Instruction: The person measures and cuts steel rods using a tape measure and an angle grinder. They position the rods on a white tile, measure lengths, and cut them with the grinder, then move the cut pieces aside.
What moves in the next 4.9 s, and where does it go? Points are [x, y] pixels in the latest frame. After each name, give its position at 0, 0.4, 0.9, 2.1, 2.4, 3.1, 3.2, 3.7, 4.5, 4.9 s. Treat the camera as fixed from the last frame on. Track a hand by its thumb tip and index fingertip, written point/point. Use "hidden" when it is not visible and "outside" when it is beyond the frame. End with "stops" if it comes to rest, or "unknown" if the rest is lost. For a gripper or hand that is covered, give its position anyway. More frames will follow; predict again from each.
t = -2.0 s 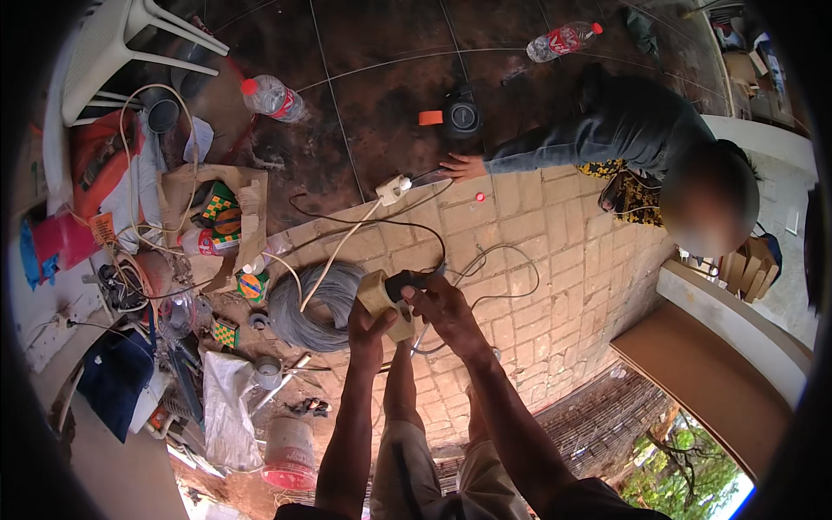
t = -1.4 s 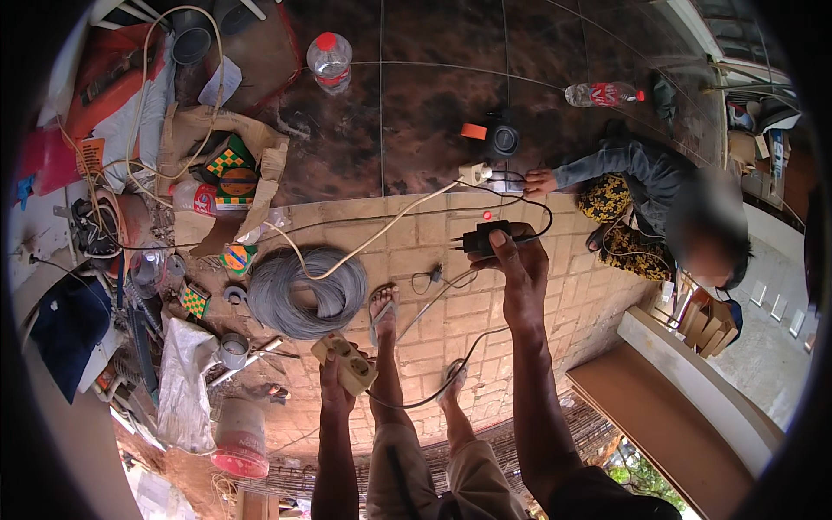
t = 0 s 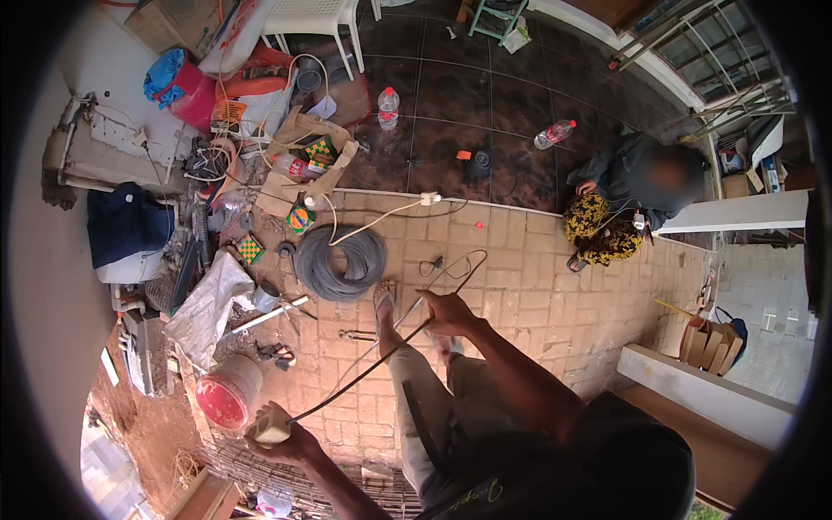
cream power strip with black cord: [272, 428] outside outside outside outside hidden hidden hidden hidden hidden
left hand: [250, 430]/[250, 412] outside outside outside outside unknown
right hand: [424, 336]/[412, 302] [387, 320]/[406, 317] outside outside [152, 504]/[150, 506] unknown

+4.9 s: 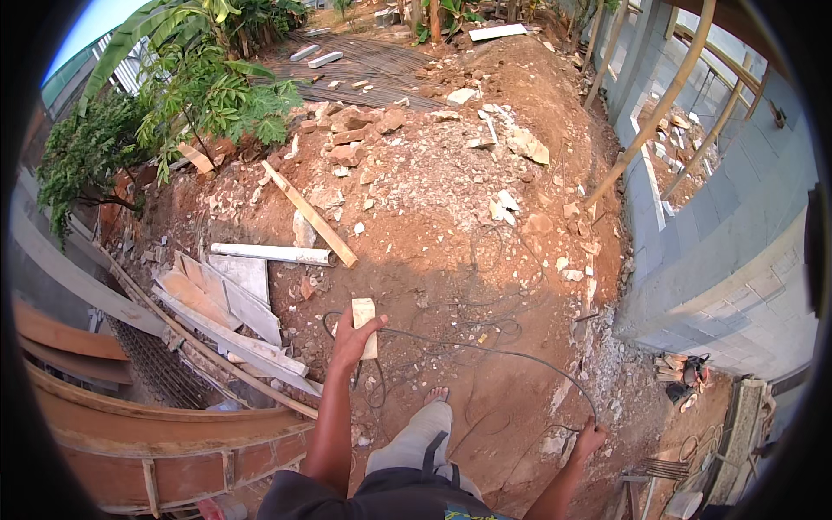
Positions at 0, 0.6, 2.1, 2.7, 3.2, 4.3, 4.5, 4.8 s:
cream power strip with black cord: [365, 326] [490, 107] [537, 21] [522, 9] outside [428, 11] [406, 6] [380, 23]
left hand: [386, 318]/[374, 309] [505, 103]/[494, 107] [541, 19]/[534, 22] [523, 6]/[518, 10] outside [428, 9]/[424, 13] [407, 4]/[402, 8] [381, 21]/[375, 26]
right hand: [590, 420]/[588, 429] [612, 360]/[609, 375] [638, 80]/[637, 85] [597, 2]/[596, 4] [578, 53]/[579, 56] [454, 3]/[455, 5] [443, 11]/[444, 13] [418, 13]/[419, 15]

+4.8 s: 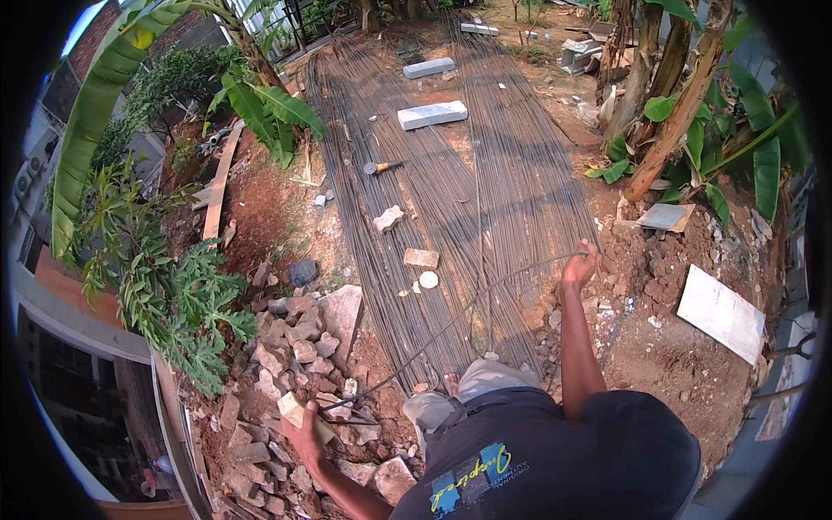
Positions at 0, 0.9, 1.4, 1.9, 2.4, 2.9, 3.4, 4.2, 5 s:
cream power strip with black cord: [302, 416] [350, 76] [433, 46] [493, 33] outside [424, 22] [420, 17] outside outside
left hand: [308, 405]/[294, 401] [359, 74]/[356, 77] [475, 59]/[474, 62] [502, 41]/[504, 45] outside [431, 20]/[430, 24] [424, 12]/[422, 16] outside outside
right hand: [591, 241]/[591, 244] [560, 185]/[562, 193] [476, 21]/[480, 22] [508, 86]/[513, 87] [509, 94]/[511, 108] [535, 3]/[536, 8] [519, 81]/[519, 84] [503, 26]/[507, 26] [492, 20]/[493, 22]

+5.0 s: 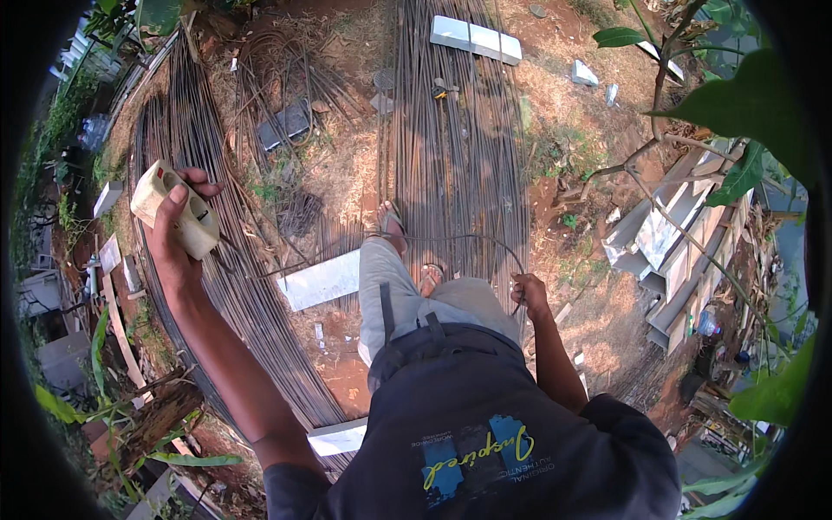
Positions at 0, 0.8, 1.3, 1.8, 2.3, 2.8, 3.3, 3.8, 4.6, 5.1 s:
cream power strip with black cord: [175, 209] [414, 69] [436, 50] [445, 45] [432, 103] [440, 111] stops
left hand: [177, 188]/[188, 168] [422, 59]/[428, 64] [439, 44]/[448, 44] [453, 30]/[458, 51] [439, 98]/[437, 98] [437, 90]/[437, 91] [406, 110]/[400, 111] [431, 232]/[427, 228] outside [334, 410]/[333, 401]
right hand: [516, 275]/[517, 280] [420, 276]/[415, 281] [387, 267]/[384, 275] [338, 248]/[336, 256] [339, 214]/[338, 220] [337, 171]/[334, 186] [283, 220]/[289, 229] [247, 268]/[253, 270] [220, 342]/[216, 339] [231, 453]/[232, 449]

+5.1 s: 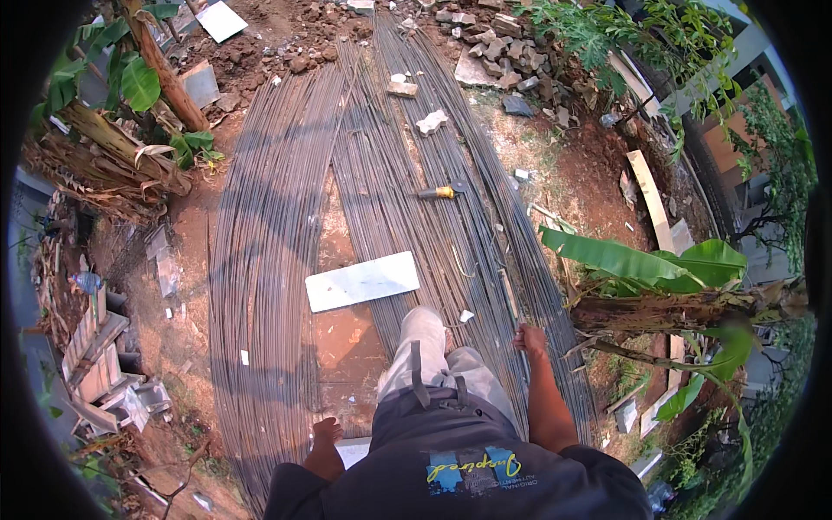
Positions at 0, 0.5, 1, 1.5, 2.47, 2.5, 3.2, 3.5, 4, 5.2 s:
yellow and black angle grinder: [442, 192] [442, 192] [442, 192] [436, 197] [474, 112] [479, 110] [540, 23] [491, 70] [264, 464] outside
left hand: [329, 417]/[333, 417] [356, 253]/[357, 254] [399, 175]/[396, 177] [400, 187]/[398, 185] [470, 179]/[474, 167] [460, 170]/[458, 156] [326, 268]/[335, 279] [438, 484]/[447, 477] outside outside
right hand: [520, 324]/[515, 329] [491, 206]/[488, 212] [439, 197]/[441, 210] [436, 191]/[436, 202] [482, 123]/[465, 126] [489, 123]/[469, 126] [561, 44]/[538, 38] [523, 64]/[490, 58] [278, 460]/[236, 459] outside

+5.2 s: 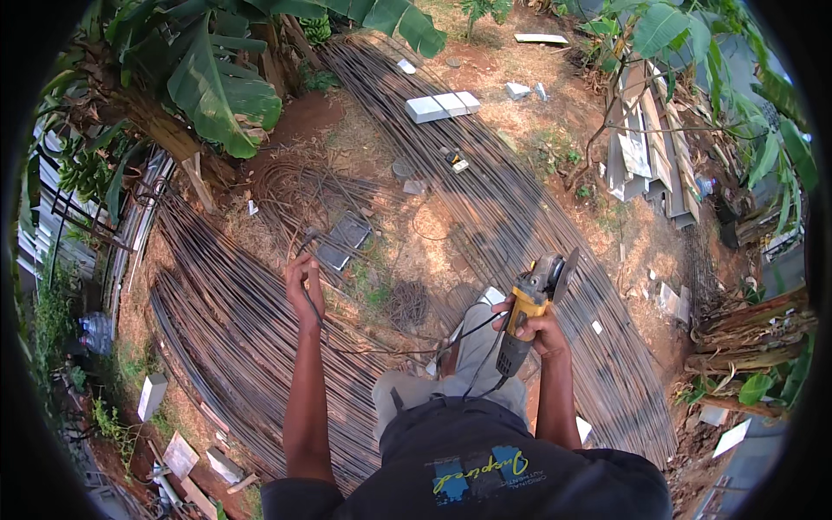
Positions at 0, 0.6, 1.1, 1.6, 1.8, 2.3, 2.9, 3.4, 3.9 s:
yellow and black angle grinder: [530, 309] [515, 144] [534, 97] [501, 63] [484, 64] [425, 104] [430, 169] [454, 173] [457, 174]
left hand: [313, 267]/[311, 266] [502, 143]/[503, 135] [514, 97]/[520, 94] [476, 63]/[487, 57] [471, 64]/[476, 64] [451, 104]/[450, 111] [456, 159]/[463, 160] [468, 169]/[471, 171] [468, 171]/[471, 171]
right hand: [525, 333]/[511, 297] [516, 151]/[508, 152] [533, 107]/[531, 110] [497, 62]/[501, 71] [480, 61]/[485, 69] [420, 98]/[429, 107] [429, 163]/[434, 172] [453, 168]/[461, 175] [455, 169]/[462, 173]

